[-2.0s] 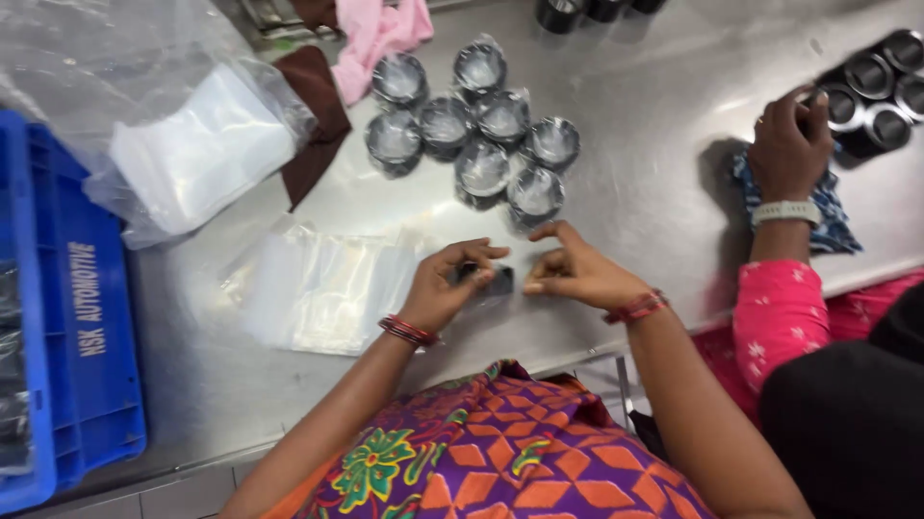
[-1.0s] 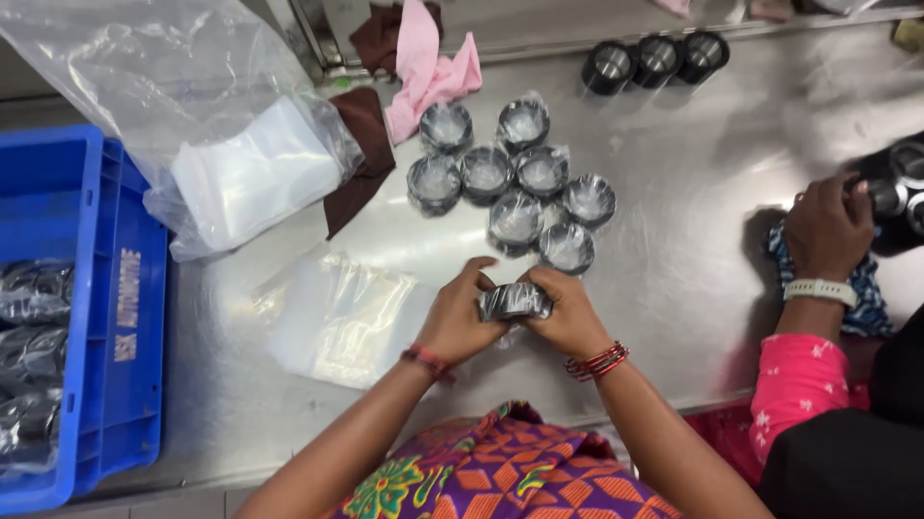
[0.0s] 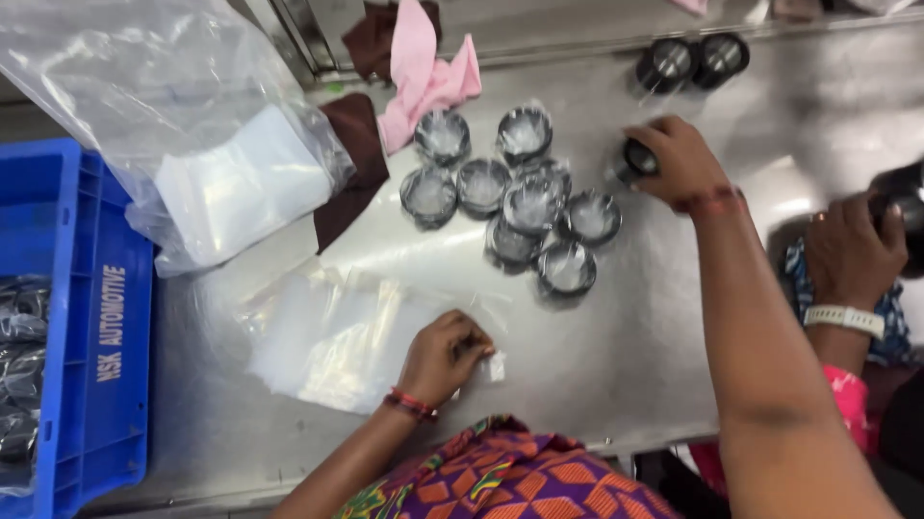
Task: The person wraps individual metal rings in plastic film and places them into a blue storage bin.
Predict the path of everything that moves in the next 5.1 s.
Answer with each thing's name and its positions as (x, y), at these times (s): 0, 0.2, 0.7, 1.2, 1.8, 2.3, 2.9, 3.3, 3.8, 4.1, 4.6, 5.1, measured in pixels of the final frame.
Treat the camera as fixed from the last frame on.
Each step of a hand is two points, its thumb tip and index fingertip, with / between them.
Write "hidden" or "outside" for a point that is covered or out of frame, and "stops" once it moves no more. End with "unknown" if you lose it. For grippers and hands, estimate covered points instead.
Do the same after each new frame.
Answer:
black metal ring: (638, 156) (670, 267) (492, 355) (499, 352) (592, 228) (580, 228) stops
black metal ring: (666, 65) (666, 65) (666, 65) (666, 65) (666, 65) (640, 69) (693, 169) (699, 291) (537, 361) (539, 344) (498, 339) (501, 336)
left hand: (485, 347)/(482, 343) (501, 343)/(499, 338) (527, 372)/(525, 366) (489, 360)/(491, 323) (478, 355)/(477, 326) (461, 356)/(456, 351) (471, 357)/(465, 352) (487, 352)/(485, 347) (488, 343)/(486, 333) (519, 341)/(513, 341) (480, 352)/(479, 311) (485, 338)/(479, 318)
right hand: (638, 189)/(626, 131) (646, 289)/(669, 236) (558, 387)/(546, 339) (503, 347)/(515, 333) (600, 252)/(607, 227) (647, 82)/(649, 18) (678, 197)/(694, 137) (670, 299)/(717, 260) (527, 355)/(542, 311) (546, 377)/(539, 315) (506, 331)/(517, 319) (502, 350)/(500, 324)

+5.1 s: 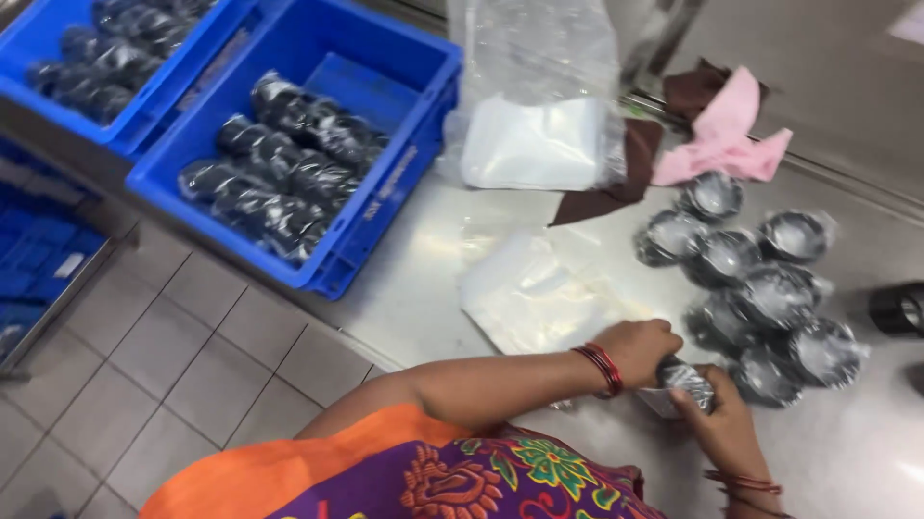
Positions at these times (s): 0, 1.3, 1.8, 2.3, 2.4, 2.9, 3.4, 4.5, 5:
black metal ring: (780, 296) (795, 279) (742, 304) (704, 305) (658, 305) (341, 91) (398, 134) hidden hidden
black metal ring: (826, 352) (822, 322) (798, 332) (793, 329) (744, 324) (391, 91) (434, 150) hidden hidden
black metal ring: (684, 382) (778, 363) (784, 347) (749, 321) (703, 318) (370, 92) (419, 144) hidden hidden
film-wrapped metal ring: (670, 236) (670, 236) (670, 236) (670, 236) (670, 236) (670, 236) (670, 236) (670, 236) (670, 214)
film-wrapped metal ring: (835, 323) (835, 323) (835, 323) (835, 323) (835, 323) (835, 323) (835, 323) (835, 323) (808, 307)
film-wrapped metal ring: (726, 320) hidden hidden (672, 297) (622, 298) (319, 94) (381, 130) hidden hidden
film-wrapped metal ring: (768, 375) (768, 375) (768, 375) (768, 375) (768, 375) hidden hidden (782, 333) (831, 293)
left hand: (666, 375)/(668, 355) (756, 336)/(794, 286) (740, 309)/(768, 294) (707, 338)/(698, 270) (657, 337)/(651, 273) (301, 32)/(350, 65) (408, 97)/(410, 110) (506, 112)/(520, 82) (665, 246)/(692, 179)
right hand: (676, 397)/(679, 374) (787, 349)/(864, 286) (786, 358)/(824, 300) (748, 358)/(794, 297) (697, 356)/(740, 289) (392, 65)/(396, 61) (420, 76)/(443, 109) (738, 327)/(835, 342) (783, 304)/(875, 281)

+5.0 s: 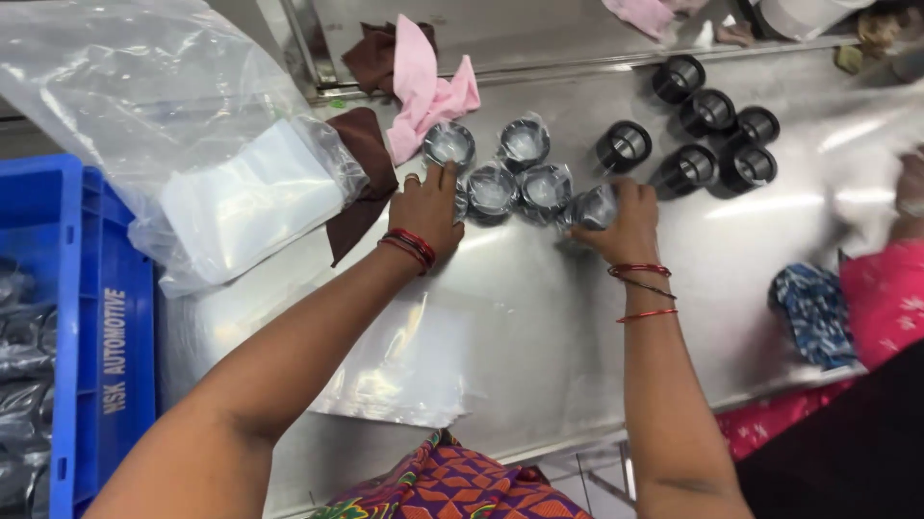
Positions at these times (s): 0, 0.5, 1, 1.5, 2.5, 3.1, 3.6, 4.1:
film-wrapped metal ring: (449, 146) (449, 146) (449, 146) (449, 146) (464, 163) (236, 228) (3, 212) outside
film-wrapped metal ring: (448, 199) (451, 238) outside (60, 264) hidden hidden hidden hidden
film-wrapped metal ring: (491, 190) (491, 190) (491, 190) (491, 190) (491, 190) (491, 190) (491, 190) (462, 198)
film-wrapped metal ring: (546, 189) (546, 189) (546, 189) (546, 189) (551, 239) (297, 210) (96, 205) (62, 206)
film-wrapped metal ring: (589, 216) (507, 243) (36, 245) (94, 263) hidden hidden hidden hidden
film-wrapped metal ring: (596, 206) (532, 239) (26, 238) (87, 269) hidden hidden hidden hidden
left hand: (461, 230)/(447, 158) (465, 266)/(448, 221) (52, 326)/(33, 213) (87, 305)/(119, 252) (466, 198)/(463, 131) (229, 223)/(247, 196) (34, 238)/outside (18, 218)/outside
right hand: (572, 227)/(618, 178) (496, 270)/(520, 213) outside (80, 294)/(68, 250) (528, 257)/(566, 214) (251, 258)/(264, 189) (84, 232)/(42, 203) (440, 202)/(516, 178)

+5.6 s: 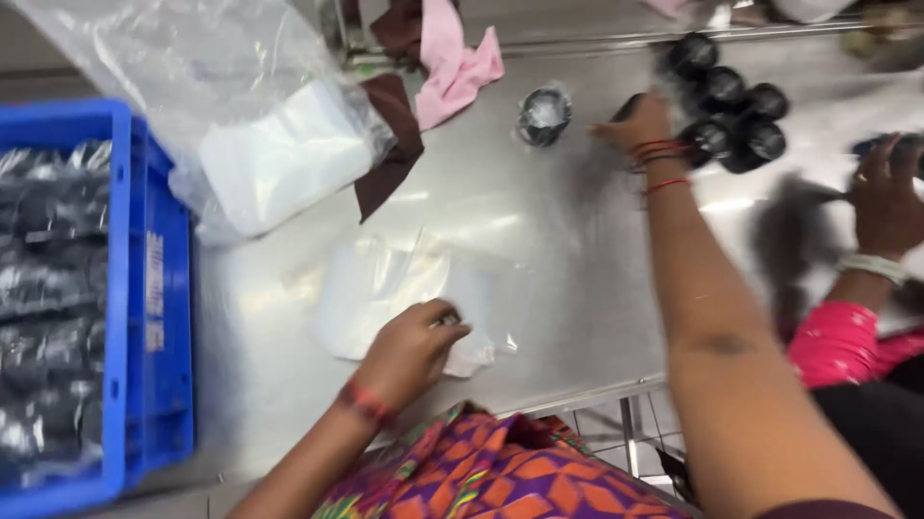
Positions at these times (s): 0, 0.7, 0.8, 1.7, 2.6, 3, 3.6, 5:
black metal ring: (631, 115) (612, 260) (592, 271) (597, 242) (579, 133) stops
black metal ring: (703, 141) (703, 141) (703, 141) (703, 141) (629, 212) (547, 258) (544, 234) (542, 198)
left hand: (449, 341)/(468, 330) (539, 270)/(536, 265) (553, 263)/(548, 261) (542, 268)/(538, 244) (538, 268)/(536, 260) (561, 247)/(564, 239) (572, 206)/(572, 208) (540, 288)/(538, 285)
right hand: (599, 129)/(653, 86) (586, 283)/(579, 245) (573, 241)/(579, 239) (547, 269)/(568, 244) (612, 241)/(627, 192) (597, 251)/(583, 218) (563, 279)/(569, 214) (627, 205)/(694, 174)

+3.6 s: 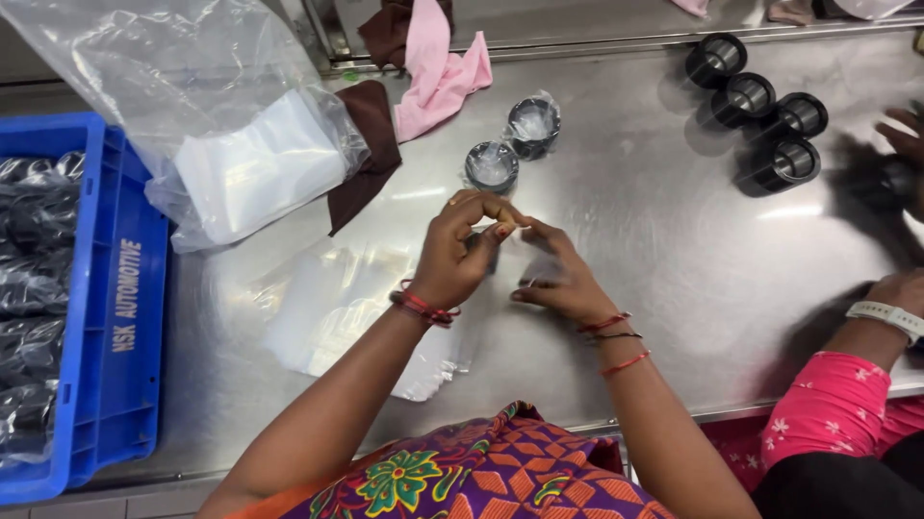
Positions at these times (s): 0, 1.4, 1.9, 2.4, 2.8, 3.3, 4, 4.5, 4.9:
black metal ring: (491, 248) (477, 215) stops
black metal ring: hidden (641, 191) (516, 290) (516, 280) (526, 281) (558, 158) stops
black metal ring: (787, 163) (787, 163) (787, 163) (787, 163) (787, 163) (646, 156) (516, 295) (521, 288) (523, 273)
left hand: (510, 222)/(510, 224) (499, 298)/(497, 295) (514, 286)/(508, 283) (503, 302)/(497, 261) (511, 296)/(505, 270) (487, 321)/(484, 323) (505, 295)/(506, 290) (505, 308)/(497, 279) (508, 277)/(507, 239)
right hand: (522, 290)/(531, 224) (600, 213)/(670, 183) (541, 274)/(550, 259) (506, 283)/(520, 269) (511, 300)/(522, 274) (606, 175)/(657, 111) (524, 294)/(540, 269) (508, 290)/(521, 276) (516, 297)/(524, 272)

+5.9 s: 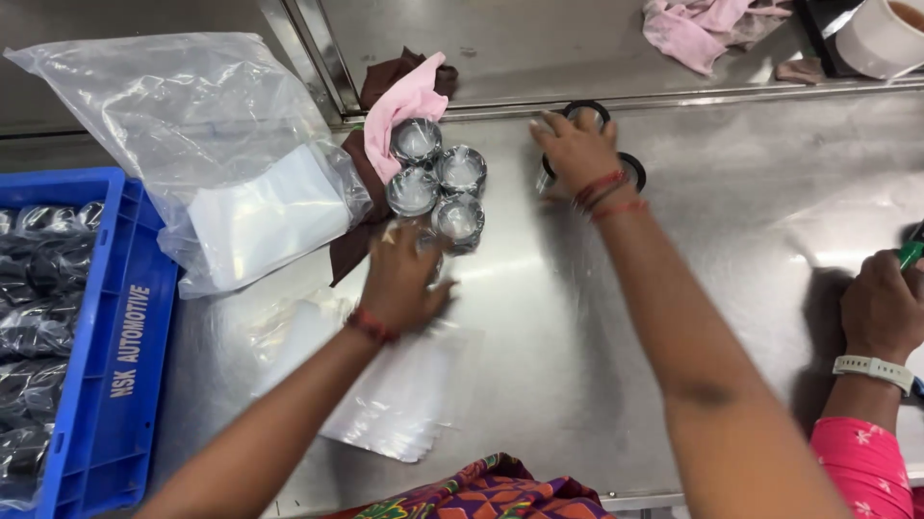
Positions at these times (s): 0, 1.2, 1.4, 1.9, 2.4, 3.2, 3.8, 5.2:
black metal ring: (556, 156) (518, 349) (509, 331) (545, 291) (508, 234) stops
black metal ring: (627, 173) (627, 173) (627, 173) (627, 173) (587, 223) (497, 343) (512, 325) (485, 264)
black metal ring: (585, 115) (585, 115) (585, 115) (585, 115) (585, 115) (585, 115) (585, 115) (517, 366)
left hand: (457, 288)/(446, 241) (498, 319)/(502, 318) (504, 343)/(499, 288) (484, 361)/(477, 350) (489, 339)/(488, 335) (514, 314)/(510, 310) (498, 327)/(498, 310) (480, 362)/(478, 354)
right hand: (549, 202)/(534, 124) (505, 344)/(514, 309) (513, 329)/(527, 312) (541, 302)/(554, 283) (578, 245)/(589, 194) (504, 369)/(494, 301) (506, 355)/(511, 317) (525, 375)/(527, 324)

